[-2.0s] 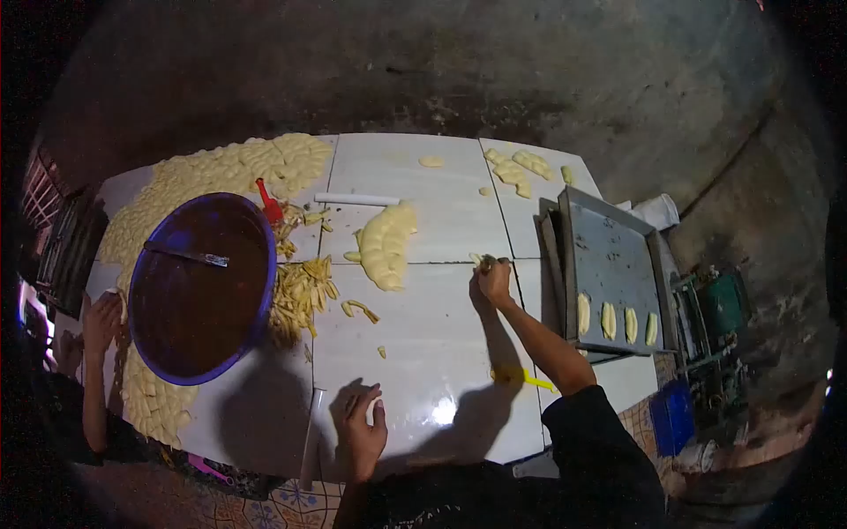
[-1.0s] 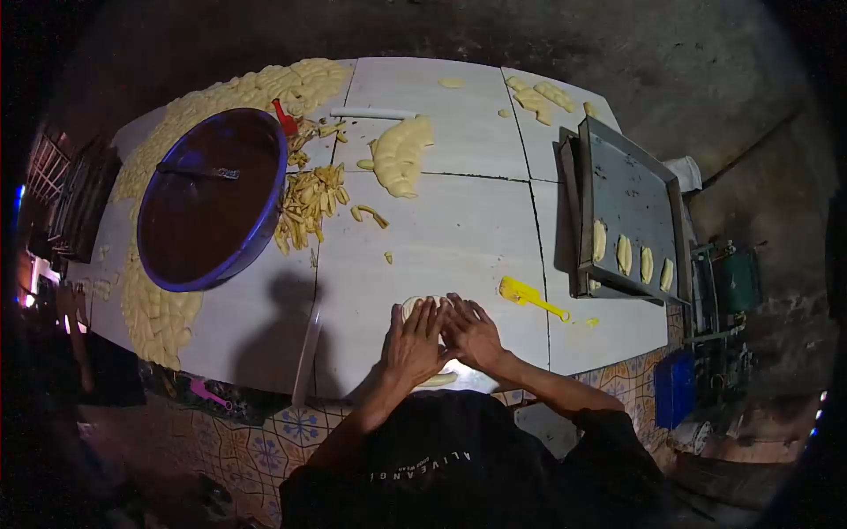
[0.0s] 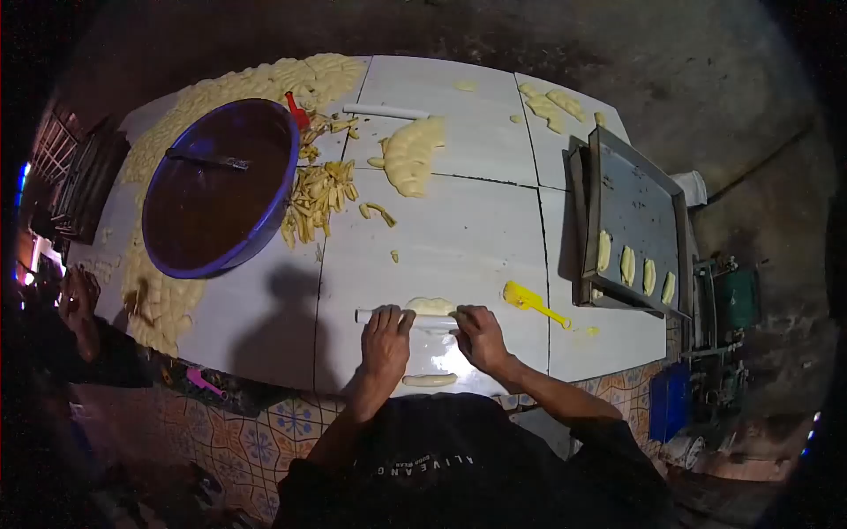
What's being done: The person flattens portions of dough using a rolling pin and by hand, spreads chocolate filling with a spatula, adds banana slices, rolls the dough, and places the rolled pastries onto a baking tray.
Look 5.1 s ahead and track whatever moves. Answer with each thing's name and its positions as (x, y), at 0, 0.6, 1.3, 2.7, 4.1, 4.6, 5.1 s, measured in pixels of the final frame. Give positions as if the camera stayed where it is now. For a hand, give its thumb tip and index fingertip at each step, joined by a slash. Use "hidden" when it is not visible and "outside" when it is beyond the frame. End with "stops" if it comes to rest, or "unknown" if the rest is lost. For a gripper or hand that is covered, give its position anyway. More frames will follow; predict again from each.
white rolling pin: (418, 321) (423, 270) (345, 303) (299, 361) stops
yellow spatula: (531, 302) (531, 302) (519, 300) (236, 211) hidden hidden (514, 298)
banana slice: (389, 218) (389, 218) (389, 218) (389, 218) (389, 218) (402, 226) (423, 297)
left hand: (404, 330)/(409, 312) (419, 225)/(405, 197) (358, 318)/(354, 277) (305, 353)/(292, 338) (314, 363)/(300, 335) (320, 365)/(307, 340) (313, 358)/(301, 335)
right hand: (457, 330)/(454, 312) (459, 254)/(460, 243) (521, 309)/(530, 303) (247, 199)/(248, 205) (442, 264)/(441, 257) (405, 238)/(402, 224) (430, 300)/(422, 291)

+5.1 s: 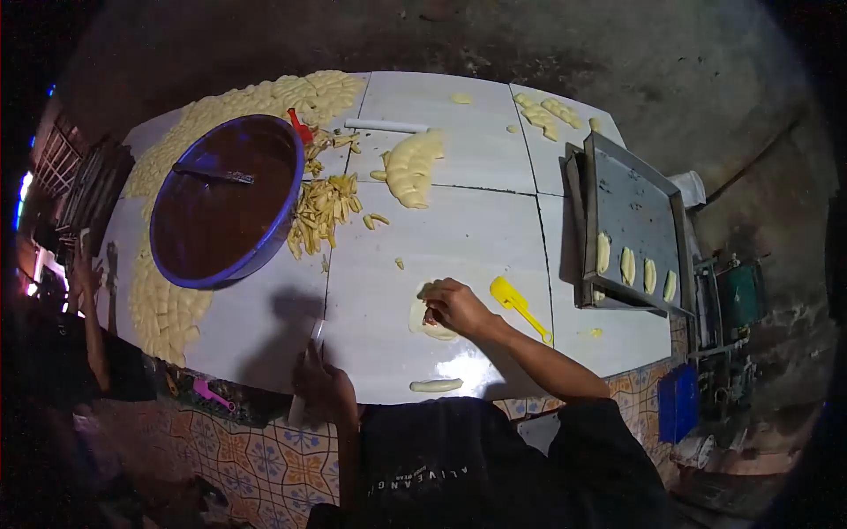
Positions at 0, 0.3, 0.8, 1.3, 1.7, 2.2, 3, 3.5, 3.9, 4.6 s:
white rolling pin: (307, 370) (312, 345) (313, 338) stops
dough portion: (430, 315) (430, 315) (435, 305) (435, 297) (434, 288) (437, 287) (438, 377) (441, 360) (433, 355) (602, 204)
rolled dough log: (435, 385) (435, 385) (435, 385) (435, 385) (435, 385) (435, 385) (439, 388) (439, 370) (432, 359) (607, 206)
left hand: (321, 367)/(308, 343) (332, 339)/(319, 320) (423, 323)/(423, 319) (428, 313)/(435, 297) (433, 285)/(414, 257) (431, 303)/(431, 275) (423, 384)/(430, 364) (424, 372)/(420, 337) (379, 369)/(364, 351) (391, 359)/(380, 352)
right hand: (435, 306)/(426, 298) (436, 313)/(431, 308) (448, 327)/(444, 322) (449, 314)/(447, 302) (439, 287)/(454, 259) (443, 300)/(448, 274) (464, 386)/(449, 365) (462, 381)/(461, 343) (446, 352)/(435, 352) (634, 214)/(637, 205)

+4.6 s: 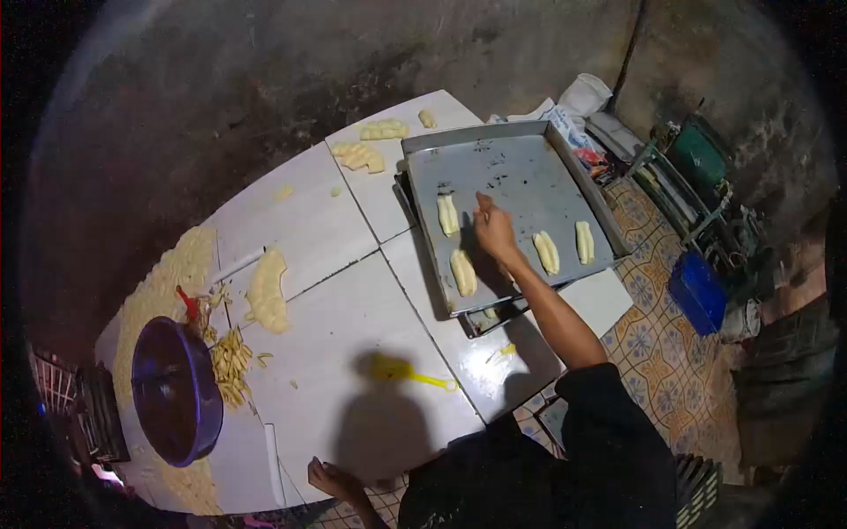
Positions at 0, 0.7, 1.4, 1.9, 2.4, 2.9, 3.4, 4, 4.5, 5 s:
dough portion: hidden hidden hidden hidden (295, 265) (343, 266) (365, 307) stops
dough portion: hidden hidden hidden hidden hidden hidden hidden (277, 343) (295, 312) (295, 312)
dough portion: hidden hidden hidden hidden hidden hidden hidden hidden (264, 328) (289, 390)
left hand: (323, 462)/(317, 458) (317, 466)/(308, 462) (303, 472)/(301, 466) (316, 471)/(314, 467) (327, 471)/(322, 467) (313, 465)/(307, 460) (318, 467)/(316, 466) (319, 470)/(314, 467) (307, 467)/(306, 464) (305, 467)/(302, 464)
right hand: (474, 210)/(478, 194) (456, 412)/(452, 395) (319, 429)/(309, 398) (288, 291)/(289, 288) (293, 251)/(297, 246) (332, 248)/(332, 249) (278, 307)/(281, 301) (282, 335)/(291, 325) (270, 341)/(275, 327) (305, 383)/(307, 371)

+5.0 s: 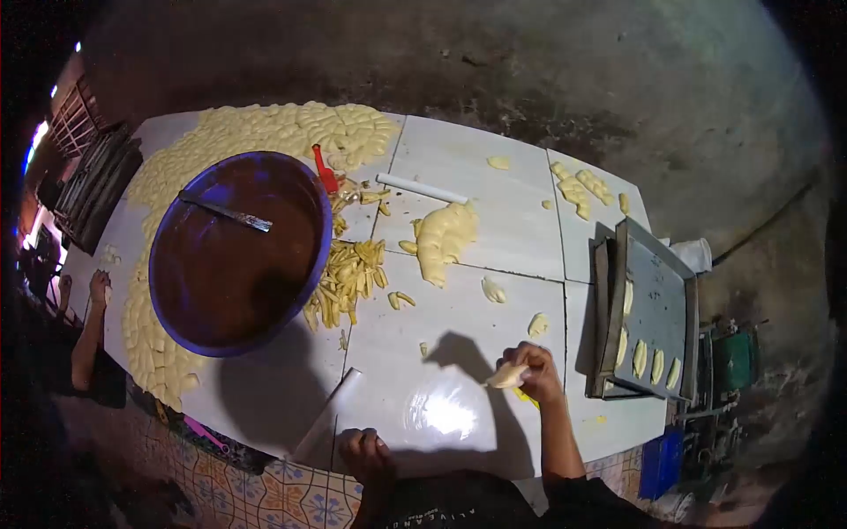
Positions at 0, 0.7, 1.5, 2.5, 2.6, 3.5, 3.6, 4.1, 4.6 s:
dough portion: (507, 377) (484, 336) stops
dough portion: hidden (425, 295) (457, 309) stops
dough portion: hidden hidden (441, 255) (531, 280) stops
dough portion: hidden hidden hidden (426, 254) (427, 292) (437, 290) stops
dough portion: hidden hidden hidden hidden hidden (430, 241) (432, 261) (505, 252) (506, 252)
right hand: (516, 375)/(514, 363) (414, 302)/(423, 295) (439, 261)/(447, 252) (418, 266)/(426, 260) (414, 293)/(424, 286) (420, 253)/(430, 249) (428, 269)/(435, 263) (500, 268)/(503, 251) (449, 267)/(455, 256)

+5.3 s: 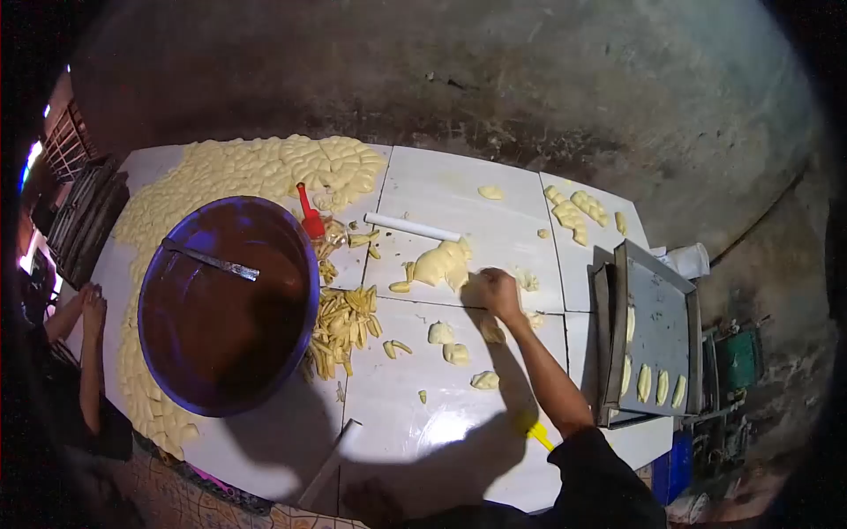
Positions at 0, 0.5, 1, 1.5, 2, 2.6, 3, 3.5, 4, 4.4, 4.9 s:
white rolling pin: (413, 227) (413, 227) (413, 227) (413, 227) (449, 251) stops
dough portion: (458, 279) (508, 326) (515, 360) stops
dough portion: hidden hidden hidden (460, 252) (539, 266) (532, 274) (653, 305) (550, 308) stops
dough portion: hidden hidden hidden hidden hidden hidden (466, 293) (501, 278) (491, 278) (585, 252) (482, 243)
dough portion: hidden hidden hidden hidden hidden hidden hidden hidden hidden (483, 280) (452, 294)
dough portion: hidden hidden hidden hidden hidden hidden (436, 275) (441, 275) (446, 276) (473, 300) (441, 301)
left hand: (386, 485)/(375, 477) (380, 483)/(369, 475) (281, 434)/(274, 422) (133, 350)/(133, 344) (180, 393)/(176, 387) (468, 364)/(452, 329) (468, 296)/(476, 281) (503, 269)/(506, 254) (451, 304)/(438, 267) (471, 274)/(466, 278) (440, 294)/(435, 286)
right hand: (480, 281)/(483, 266) (505, 325)/(507, 322) (532, 348)/(536, 317) (460, 257)/(463, 223) (547, 269)/(546, 256) (546, 284)/(544, 265) (660, 300)/(660, 284) (466, 278)/(463, 267) (508, 252)/(499, 250) (605, 211)/(594, 201) (450, 318)/(454, 296)

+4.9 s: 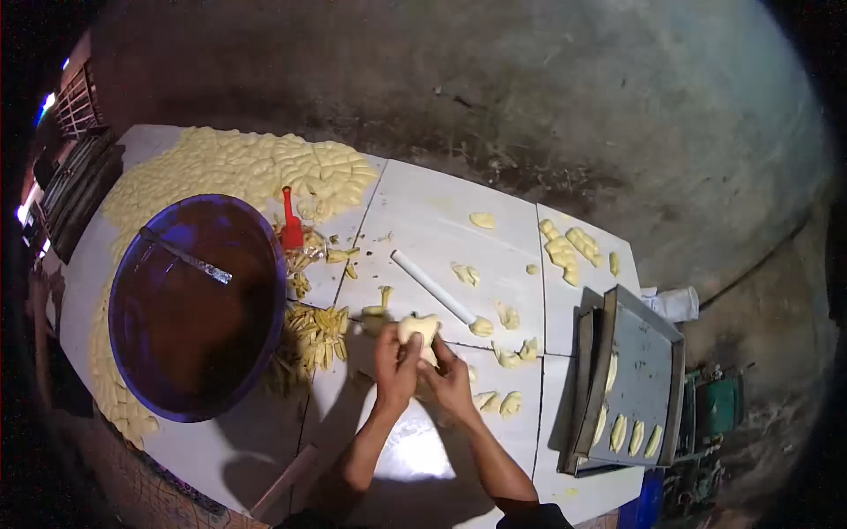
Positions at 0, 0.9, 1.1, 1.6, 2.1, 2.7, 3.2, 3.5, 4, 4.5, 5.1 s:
white rolling pin: (283, 481) (283, 481) (283, 481) (283, 481) (283, 481) (283, 481) (283, 481) (283, 474) (406, 488) (411, 466) (403, 494)
dough portion: (426, 327) (448, 335) stops
dough portion: (412, 336) (321, 506) (314, 517) (352, 524) outside (411, 503) (416, 502) (414, 503) (423, 509) stops
left hand: (410, 331)/(406, 321) (334, 503)/(331, 505) (322, 510)/(318, 511) (320, 510)/(307, 501) outside/(398, 501) (405, 499)/(394, 484) outside/(412, 492) (286, 484)/(270, 469) (402, 476)/(393, 451) (390, 455)/(386, 436) (397, 488)/(382, 462)
right hand: (418, 357)/(426, 333) (410, 524)/(422, 496) (384, 485)/(406, 457) outside (420, 521)/(412, 499) (426, 505)/(428, 492) (422, 517)/(421, 497) (435, 517)/(443, 491) (435, 480)/(436, 463) (444, 473)/(452, 456) (440, 493)/(441, 479)

